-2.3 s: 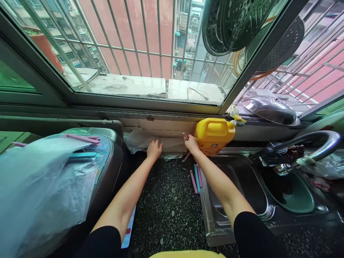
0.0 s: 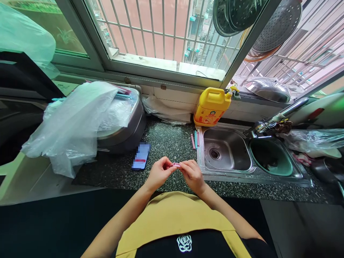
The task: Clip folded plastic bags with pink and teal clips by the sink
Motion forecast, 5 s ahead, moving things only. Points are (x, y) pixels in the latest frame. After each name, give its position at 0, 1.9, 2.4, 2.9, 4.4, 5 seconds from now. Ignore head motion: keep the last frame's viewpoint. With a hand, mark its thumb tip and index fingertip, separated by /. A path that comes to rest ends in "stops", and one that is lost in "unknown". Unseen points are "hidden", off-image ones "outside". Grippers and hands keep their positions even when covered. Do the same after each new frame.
pink sealing clip: (176, 165) (192, 142) (193, 141) stops
pink sealing clip: (119, 89) (119, 89) (119, 89) hidden (128, 95) (158, 159)
folded translucent plastic bag: hidden hidden hidden hidden (112, 118) (146, 181)
left hand: (178, 167)/(171, 168) (191, 145)/(191, 143) (195, 142)/(196, 139) (183, 134)/(185, 132) (115, 90)/(112, 88) (159, 158)/(155, 156)
right hand: (181, 169)/(176, 164) (191, 143)/(191, 146) (194, 140)/(195, 141) (191, 137)/(191, 137) (131, 99)/(132, 102) (164, 162)/(162, 163)

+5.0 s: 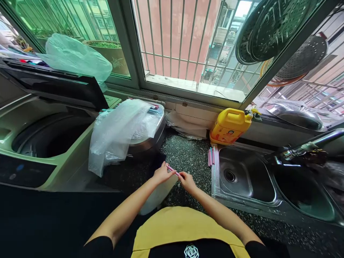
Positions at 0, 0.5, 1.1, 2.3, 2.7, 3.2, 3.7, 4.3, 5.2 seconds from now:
pink sealing clip: (174, 171) (182, 175) (181, 180) (184, 177) (186, 177) (187, 177) stops
folded translucent plastic bag: (160, 192) (174, 192) (174, 196) (177, 192) (179, 192) stops
left hand: (175, 171)/(170, 167) (173, 169)/(171, 169) (163, 165)/(158, 163) (179, 172)/(178, 177) (183, 169)/(177, 178) (183, 168)/(180, 176) (190, 176)/(189, 176) (190, 177)/(189, 178) (185, 168)/(184, 177)
right hand: (179, 176)/(176, 176) (189, 181)/(187, 180) (188, 185)/(186, 184) (190, 182)/(188, 180) (191, 182)/(187, 179) (193, 182)/(189, 178) stops

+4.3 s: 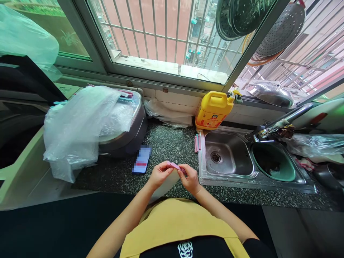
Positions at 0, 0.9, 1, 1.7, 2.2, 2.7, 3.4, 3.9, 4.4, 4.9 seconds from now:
pink sealing clip: (175, 166) (173, 165) (173, 165) (189, 164) (187, 162) (196, 153) (198, 133) (196, 138) (187, 144) (186, 144)
folded translucent plastic bag: (167, 183) (165, 182) (165, 181) (154, 204) (164, 186) (171, 177) (175, 163) (171, 163) (175, 168) (174, 170)
left hand: (174, 168)/(174, 168) (167, 160)/(169, 168) (167, 158)/(168, 167) (178, 189)/(173, 193) (179, 162)/(172, 168) (177, 165)/(181, 161) (182, 149)/(181, 136) (180, 137)/(180, 135) (182, 141)/(183, 143) (186, 143)/(184, 146)
right hand: (179, 171)/(177, 167) (178, 171)/(175, 168) (179, 170)/(176, 167) (195, 160)/(195, 162) (178, 168)/(178, 162) (189, 157)/(188, 156) (192, 139)/(193, 133) (196, 142)/(194, 140) (190, 147)/(187, 145) (189, 148)/(187, 144)

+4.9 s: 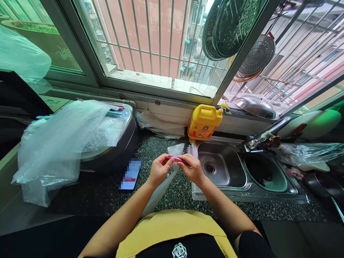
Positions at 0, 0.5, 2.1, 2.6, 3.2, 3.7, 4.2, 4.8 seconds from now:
pink sealing clip: (176, 158) (176, 158) (186, 113) (181, 121) (176, 129) (174, 132) (176, 132) (184, 157)
folded translucent plastic bag: (162, 188) (161, 185) (165, 106) (165, 119) (165, 122) (164, 120) (164, 122) (164, 124)
right hand: (178, 163)/(176, 158) (178, 162)/(176, 161) (189, 117)/(191, 116) (181, 124)/(181, 124) (180, 129)/(177, 126) (178, 134)/(175, 131) (179, 134)/(176, 132) (185, 160)/(184, 161)

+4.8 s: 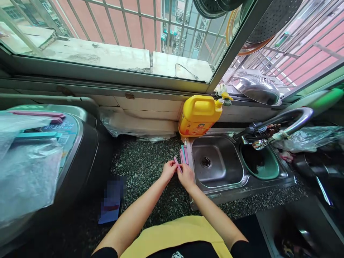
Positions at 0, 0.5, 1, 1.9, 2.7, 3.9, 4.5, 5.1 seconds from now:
pink sealing clip: (39, 114) (39, 114) (39, 114) (39, 114) (23, 113) outside outside (163, 241)
folded translucent plastic bag: hidden hidden hidden hidden (32, 154) outside outside outside
left hand: (178, 163)/(178, 164) (177, 160)/(178, 158) (140, 184)/(135, 176) outside outside/(17, 112) unknown
right hand: (178, 167)/(178, 167) (178, 168)/(176, 165) (175, 174)/(175, 169) (67, 145)/(71, 142) (56, 116)/(60, 119) outside outside (171, 247)/(168, 229)

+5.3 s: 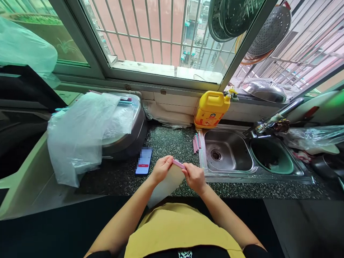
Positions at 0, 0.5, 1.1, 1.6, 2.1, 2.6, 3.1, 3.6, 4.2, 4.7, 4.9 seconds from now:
pink sealing clip: (178, 163) (186, 156) (188, 150) (194, 149) (198, 146) (198, 146) (208, 133) (199, 113) (190, 128) (189, 126) (188, 125)
folded translucent plastic bag: (168, 183) (180, 174) (180, 167) (179, 161) (181, 164) (180, 166) (178, 152) (172, 107) (170, 113) (172, 113) (169, 113)
left hand: (174, 156)/(170, 165) (181, 150)/(179, 158) (186, 150)/(185, 153) (182, 146)/(180, 149) (187, 150)/(186, 154) (186, 160)/(184, 164) (164, 163)/(164, 165) (161, 100)/(159, 99) (170, 118)/(171, 115) (170, 118)/(170, 114) (179, 124)/(179, 126)
right hand: (183, 170)/(181, 165) (190, 162)/(187, 159) (192, 155)/(189, 151) (199, 149)/(199, 149) (192, 149)/(191, 151) (193, 151)/(197, 153) (206, 135)/(207, 138) (201, 115)/(202, 114) (187, 113)/(190, 115) unknown

